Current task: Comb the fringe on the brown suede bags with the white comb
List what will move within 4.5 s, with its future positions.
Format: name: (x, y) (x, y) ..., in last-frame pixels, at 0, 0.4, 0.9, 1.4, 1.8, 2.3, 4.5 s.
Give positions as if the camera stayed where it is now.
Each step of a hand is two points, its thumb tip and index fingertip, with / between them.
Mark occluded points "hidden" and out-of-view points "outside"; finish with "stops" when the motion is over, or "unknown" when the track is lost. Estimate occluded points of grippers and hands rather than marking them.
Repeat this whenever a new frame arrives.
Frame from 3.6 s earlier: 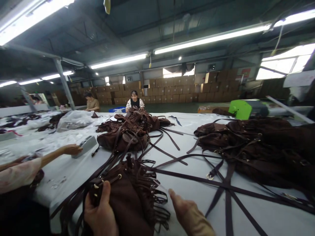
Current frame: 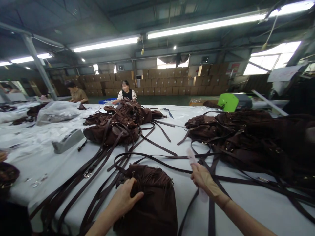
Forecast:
brown suede fringed bag: (148, 203) (151, 206) (151, 198) (146, 201) (147, 201) (155, 205) (125, 227)
white comb: (194, 164) (170, 176) (177, 164) (181, 168) (196, 175) (177, 178) hidden
left hand: (141, 190)/(138, 184) (144, 165)/(146, 169) (137, 166)/(141, 167) (173, 187)/(160, 167) (167, 181)/(169, 178) (164, 179)/(175, 171) (166, 184)/(163, 177)
right hand: (192, 163)/(187, 167) (179, 184)/(168, 176) (188, 170)/(180, 165) (188, 175)/(183, 171) (202, 183)/(197, 182) (177, 188)/(170, 170) unknown

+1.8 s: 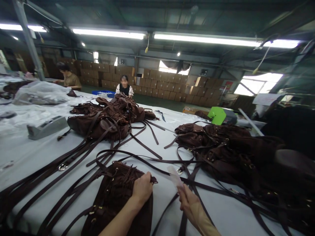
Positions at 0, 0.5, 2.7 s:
brown suede fringed bag: (124, 200) (130, 206) (93, 227)
white comb: (176, 179) (157, 180) hidden
left hand: (147, 182)/(150, 179) (143, 180)/(156, 174) (144, 185)/(144, 178)
right hand: (180, 188)/(176, 186) (156, 191)/(152, 171) unknown

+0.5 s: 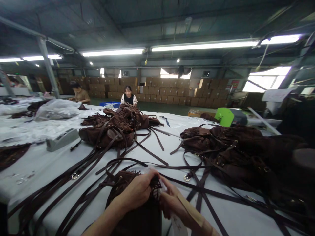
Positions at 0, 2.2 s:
brown suede fringed bag: (135, 211) (102, 230)
left hand: (147, 185)/(159, 178) (148, 190)/(148, 183)

